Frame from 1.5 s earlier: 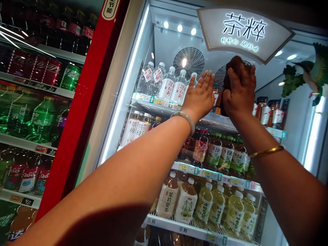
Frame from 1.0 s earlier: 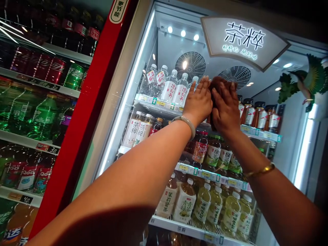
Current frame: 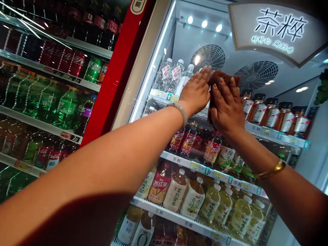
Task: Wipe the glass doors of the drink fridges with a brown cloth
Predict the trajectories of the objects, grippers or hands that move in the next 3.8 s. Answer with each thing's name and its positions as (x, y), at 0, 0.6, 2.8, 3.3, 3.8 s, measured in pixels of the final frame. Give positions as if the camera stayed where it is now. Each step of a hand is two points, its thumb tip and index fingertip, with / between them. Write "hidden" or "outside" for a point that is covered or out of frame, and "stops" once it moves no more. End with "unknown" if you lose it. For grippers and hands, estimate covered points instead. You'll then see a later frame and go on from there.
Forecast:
brown cloth: (219, 85) (208, 76) hidden hidden (160, 92)
left hand: (208, 91)/(210, 77) (199, 88)/(204, 73) unknown
right hand: (212, 106)/(212, 83) (204, 92)/(206, 69) unknown

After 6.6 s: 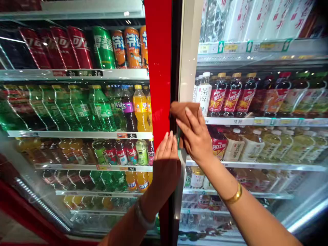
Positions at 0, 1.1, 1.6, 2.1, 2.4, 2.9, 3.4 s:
brown cloth: (183, 113) (183, 144) (184, 144) (199, 194) hidden hidden hidden
silver-framed glass fridge door: (251, 123) (251, 123) (260, 126) (322, 145) hidden hidden hidden
left hand: (174, 155)/(178, 136) (179, 159)/(183, 150) (179, 158)/(179, 151) (183, 210)/(188, 186) outside unknown
right hand: (184, 133)/(179, 120) (184, 157)/(178, 149) (181, 162)/(179, 151) (192, 213)/(194, 211) unknown

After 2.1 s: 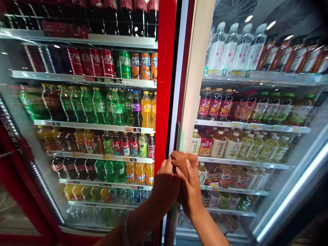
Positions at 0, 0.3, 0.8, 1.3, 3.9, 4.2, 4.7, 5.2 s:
brown cloth: (183, 161) (229, 195) hidden hidden hidden hidden hidden hidden
silver-framed glass fridge door: (249, 130) (309, 137) hidden hidden hidden hidden hidden hidden
left hand: (173, 173)/(178, 160) (182, 227)/(198, 207) unknown
right hand: (179, 175)/(179, 165) outside/(222, 240) unknown

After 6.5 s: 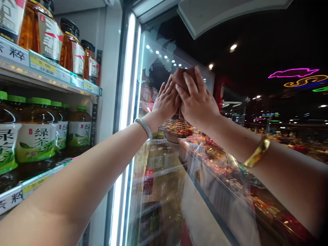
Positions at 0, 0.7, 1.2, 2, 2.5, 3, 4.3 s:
brown cloth: (184, 78) (165, 101) (154, 114) (171, 152) (219, 165) (241, 195) outside
left hand: (178, 95)/(181, 80) (154, 116)/(156, 102) (146, 131)/(146, 118) (156, 160)/(153, 145) (171, 162)/(165, 145) (201, 190)/(197, 168) outside/(296, 228)
right hand: (184, 101)/(179, 85) (165, 120)/(157, 104) (153, 134)/(146, 120) (168, 174)/(159, 159) (205, 187)/(203, 168) (231, 218)/(227, 197) outside

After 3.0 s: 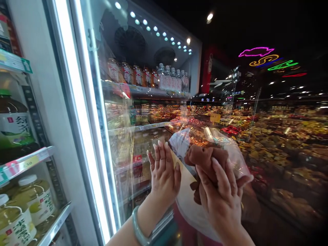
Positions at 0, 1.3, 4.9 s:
brown cloth: (206, 161) (255, 193) hidden
left hand: (175, 165)/(168, 147) (239, 200)/(241, 176) (185, 212)/(188, 200)
right hand: (199, 180)/(195, 166) (258, 215)/(255, 211) unknown

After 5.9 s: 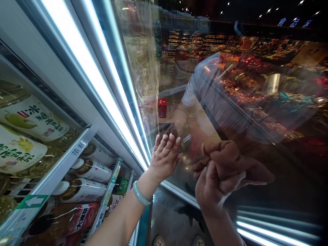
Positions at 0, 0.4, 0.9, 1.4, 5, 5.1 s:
brown cloth: hidden (200, 156) (171, 143) (161, 147) (277, 237) (291, 243)
left hand: (179, 153)/(179, 141) (166, 150)/(165, 140) (150, 148)/(147, 137) (147, 159)/(145, 147) (251, 229)/(263, 223) (252, 228)/(264, 222)

